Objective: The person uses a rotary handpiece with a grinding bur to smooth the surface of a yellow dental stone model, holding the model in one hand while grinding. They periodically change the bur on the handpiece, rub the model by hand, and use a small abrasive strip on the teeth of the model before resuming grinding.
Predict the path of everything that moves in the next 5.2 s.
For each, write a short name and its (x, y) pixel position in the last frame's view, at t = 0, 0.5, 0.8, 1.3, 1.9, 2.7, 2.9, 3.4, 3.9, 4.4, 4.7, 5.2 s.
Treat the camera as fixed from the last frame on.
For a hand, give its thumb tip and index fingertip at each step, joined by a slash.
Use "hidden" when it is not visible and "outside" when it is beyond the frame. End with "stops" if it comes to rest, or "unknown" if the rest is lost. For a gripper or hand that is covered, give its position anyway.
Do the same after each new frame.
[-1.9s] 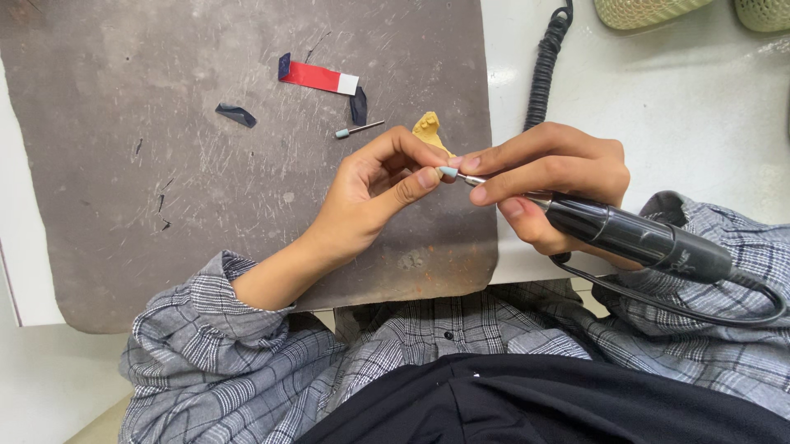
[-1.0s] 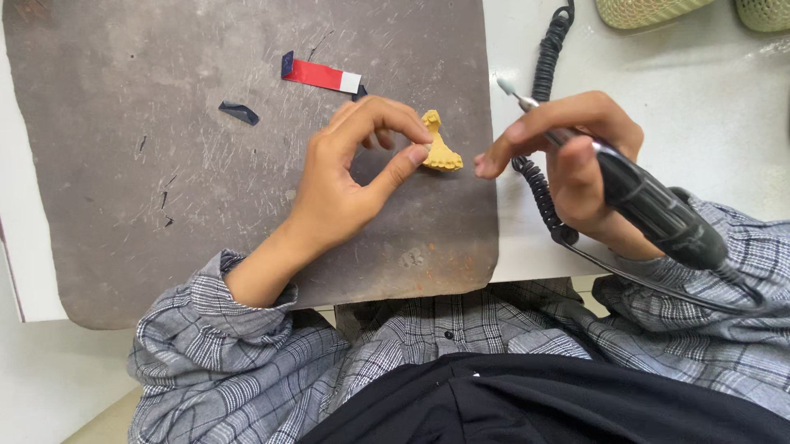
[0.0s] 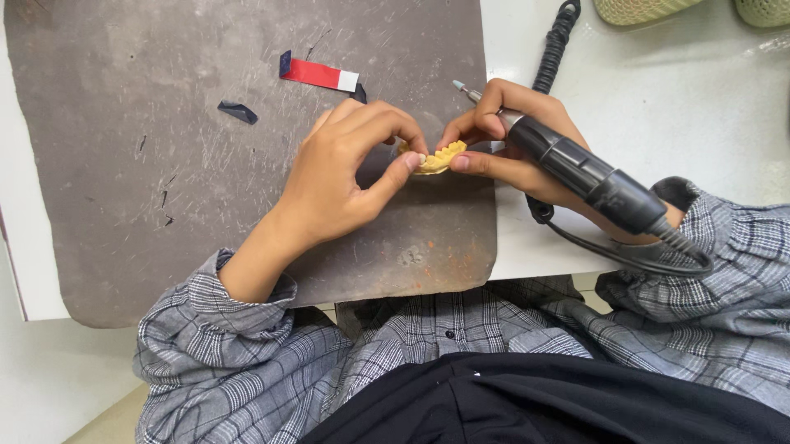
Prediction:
black rotary handpiece: (574, 168) (601, 160) (606, 166) (604, 172) (609, 184) (614, 204) (615, 180) (615, 183) (616, 198) (613, 179) (610, 177) (570, 255)
yellow dental stone model: (434, 160) (440, 163) (443, 172) (448, 184) (454, 194) (457, 200) (455, 207) (458, 204) (455, 200) (451, 204) (449, 204) (445, 165)
small white dental crown: (421, 158) (436, 158) (438, 167) (438, 181) (437, 196) (443, 205) (445, 207) (442, 208) (436, 208) (446, 203) (445, 203) (435, 190)
left hand: (412, 161)/(411, 150) (440, 189)/(426, 146) (441, 196)/(431, 157) (440, 204)/(436, 170) (432, 206)/(426, 179) (437, 216)/(431, 198) (444, 231)/(436, 191) (434, 218)/(433, 193) (430, 216)/(427, 196) (449, 229)/(433, 187) (448, 225)/(434, 187) (440, 210)/(423, 109)
right hand: (458, 161)/(496, 140) (478, 162)/(515, 133) (481, 168)/(518, 137) (483, 179)/(518, 148) (486, 188)/(526, 152) (492, 195)/(534, 160) (494, 190)/(532, 156) (492, 192)/(532, 153) (490, 195)/(533, 161) (492, 186)/(527, 152) (490, 188)/(525, 153) (475, 205)/(534, 208)

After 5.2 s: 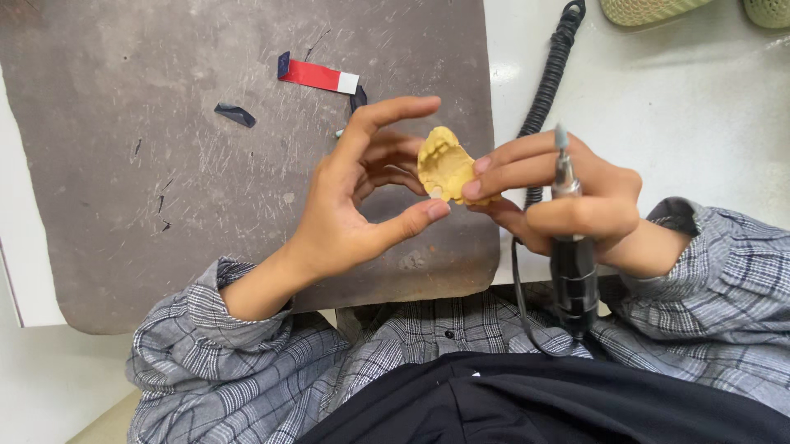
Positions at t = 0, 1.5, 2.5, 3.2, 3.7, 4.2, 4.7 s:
black rotary handpiece: (573, 259) (596, 254) (617, 196) (617, 194) (611, 189) stops
yellow dental stone model: (447, 170) (442, 185) (446, 216) (446, 216) (446, 217) (448, 223) (455, 216)
small white dental crown: (436, 194) (440, 210) (450, 214) (448, 213) (446, 215) (445, 221) (440, 222)
left hand: (441, 214)/(423, 112) (442, 222)/(409, 132) (453, 241)/(439, 194) (449, 245)/(437, 193) (451, 247)/(434, 195) (456, 253)/(435, 201) (429, 230)/(428, 209)
right hand: (476, 209)/(536, 212) (488, 210)/(535, 188) (495, 202)/(527, 168) (495, 200)/(528, 163) (493, 200)/(524, 164) stops

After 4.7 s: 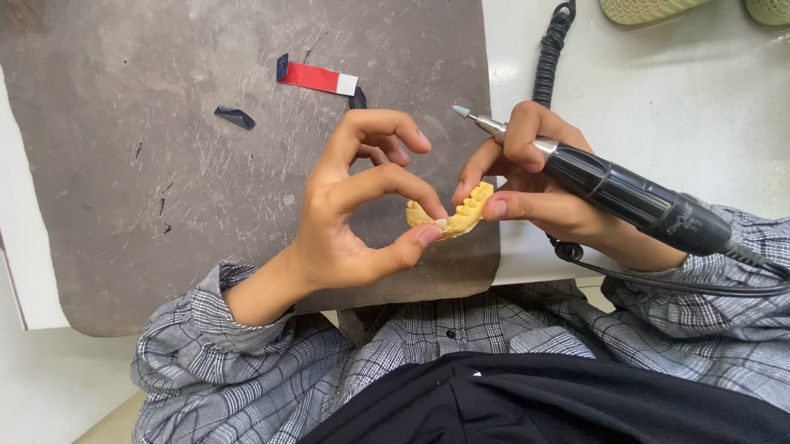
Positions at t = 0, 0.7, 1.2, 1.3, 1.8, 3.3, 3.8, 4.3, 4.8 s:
black rotary handpiece: (610, 187) (609, 227) (600, 234) (584, 234) (508, 220) (609, 247) (610, 246) (610, 247) (604, 241)
yellow dental stone model: (456, 218) (450, 198) (452, 205) (443, 192) (439, 137) stops
small white dental crown: (441, 224) hidden hidden hidden (417, 187) (444, 177) stops
left hand: (429, 232)/(428, 211) (425, 221)/(428, 201) (424, 212)/(427, 195) (423, 211)/(422, 194) (406, 189)/(404, 175) (432, 179)/(439, 172) stops
right hand: (492, 207)/(525, 167) (488, 209)/(537, 179) (480, 215)/(535, 194) (471, 208)/(522, 194) (445, 191)/(470, 165) (495, 205)/(486, 198) (500, 207)/(488, 199) (495, 204)/(484, 199) (498, 199)/(484, 194)

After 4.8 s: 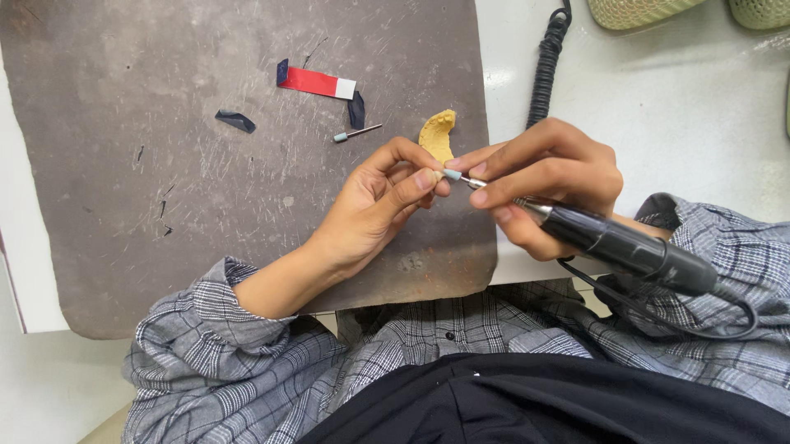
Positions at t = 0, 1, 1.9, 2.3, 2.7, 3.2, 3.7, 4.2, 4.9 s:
black rotary handpiece: (599, 238) (525, 214) (605, 170) (616, 174) (627, 185) (625, 188) (623, 215) (583, 264) (598, 285)
yellow dental stone model: (436, 136) (429, 168) (435, 186) (442, 200) (452, 213) (446, 224) (453, 205) (452, 199) (469, 228)
small white dental crown: (438, 175) hidden (432, 182) (438, 198) (446, 218) (447, 221) (441, 218) (435, 215) (451, 248)
left hand: (426, 177)/(433, 171) (415, 155)/(411, 145) (431, 214)/(418, 174) (441, 223)/(426, 184) (453, 239)/(434, 198) (452, 253)/(433, 203) (449, 228)/(441, 209) (435, 228)/(419, 163) (456, 272)/(437, 225)
right hand: (495, 198)/(481, 193) (450, 169)/(484, 158) (473, 172)/(514, 147) (480, 185)/(521, 157) (490, 193)/(533, 160) (491, 206)/(529, 171) (495, 208)/(537, 173) (491, 234)/(539, 213) (513, 264)/(566, 249)

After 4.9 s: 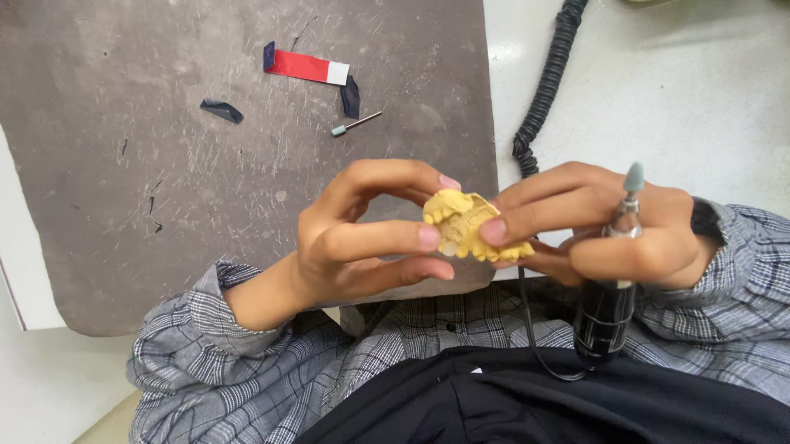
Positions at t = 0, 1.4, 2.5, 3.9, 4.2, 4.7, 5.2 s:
black rotary handpiece: (609, 290) (629, 185) (623, 186) (616, 192) stops
yellow dental stone model: (468, 227) (459, 194) (469, 205) stops
left hand: (454, 273)/(431, 226) (445, 220)/(437, 180) (444, 224)/(436, 213) (440, 227)/(430, 217) (441, 228)/(429, 219) (436, 219)/(427, 211) (437, 215)/(426, 208)
right hand: (515, 264)/(574, 250) (496, 176)/(527, 159) (484, 173)/(518, 166) (479, 181)/(518, 168) (481, 180)/(520, 168) stops

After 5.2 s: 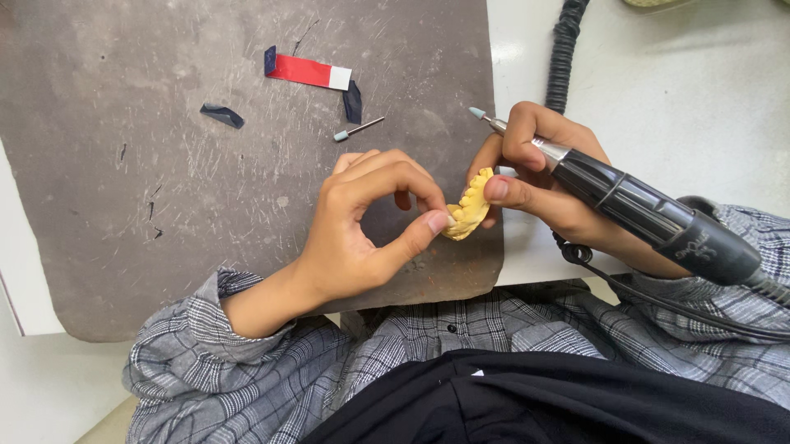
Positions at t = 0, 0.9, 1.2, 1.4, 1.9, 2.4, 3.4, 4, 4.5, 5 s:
black rotary handpiece: (623, 199) (634, 187) (633, 187) (633, 187) (634, 187) (632, 191) (624, 222) (600, 241) (523, 210) (604, 246)
yellow dental stone model: (469, 208) (463, 204) (463, 203) (463, 203) (462, 205) (465, 203) (465, 198) (457, 188) (436, 124) (443, 112)
small white dental crown: hidden (456, 204) (453, 203) (451, 203) (448, 206) (444, 209) hidden hidden (415, 152) (425, 151)
left hand: (442, 222)/(432, 214) (460, 229)/(439, 189) (457, 227)/(438, 192) (456, 226)/(437, 190) (453, 228)/(437, 192) (439, 219)/(431, 200) (443, 213)/(432, 201) (430, 189)/(423, 178) (399, 158)/(411, 147) (412, 161)/(429, 141)
right hand: (491, 185)/(529, 170) (502, 175)/(532, 161) (502, 175)/(531, 161) (501, 175)/(531, 165) (502, 180)/(531, 164) (495, 187)/(533, 163) (492, 191)/(535, 170) (481, 202)/(533, 184) (482, 148)/(478, 136) (530, 229)/(518, 175)

